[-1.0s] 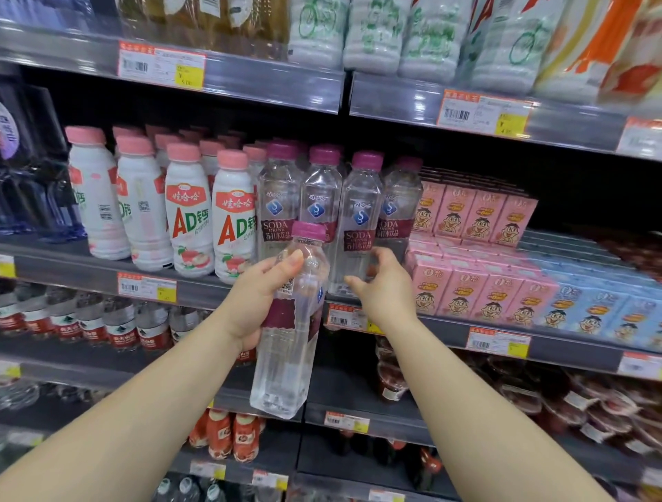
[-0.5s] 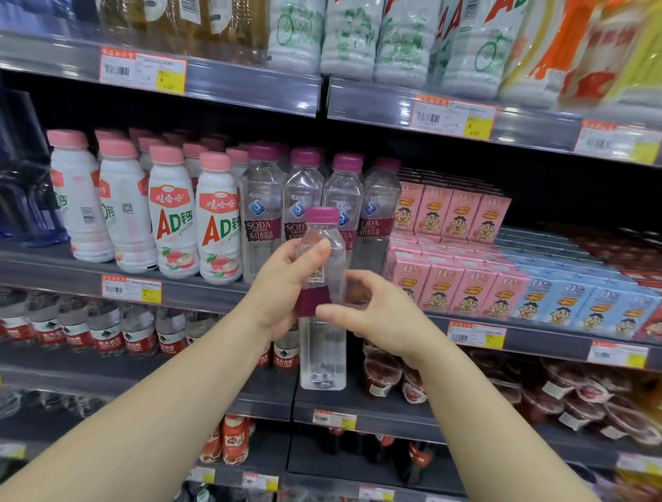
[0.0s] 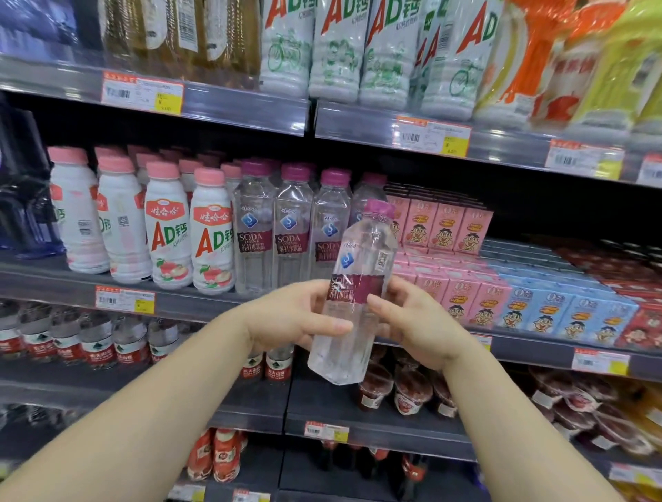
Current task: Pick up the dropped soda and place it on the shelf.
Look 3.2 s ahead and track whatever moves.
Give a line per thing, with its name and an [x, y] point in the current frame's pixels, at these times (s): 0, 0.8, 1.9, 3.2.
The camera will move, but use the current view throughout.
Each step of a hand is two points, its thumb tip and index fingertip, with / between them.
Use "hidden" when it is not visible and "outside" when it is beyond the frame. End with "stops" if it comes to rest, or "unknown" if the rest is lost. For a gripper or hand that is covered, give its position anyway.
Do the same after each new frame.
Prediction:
clear soda water bottle with purple cap: [355, 293] [370, 240] stops
left hand: [351, 327]/[362, 299] [327, 280]/[320, 275] [257, 271]/[232, 255] [250, 278]/[247, 248]
right hand: [364, 301]/[353, 283] [363, 252]/[384, 224] [318, 282]/[323, 259] [261, 317]/[279, 279]

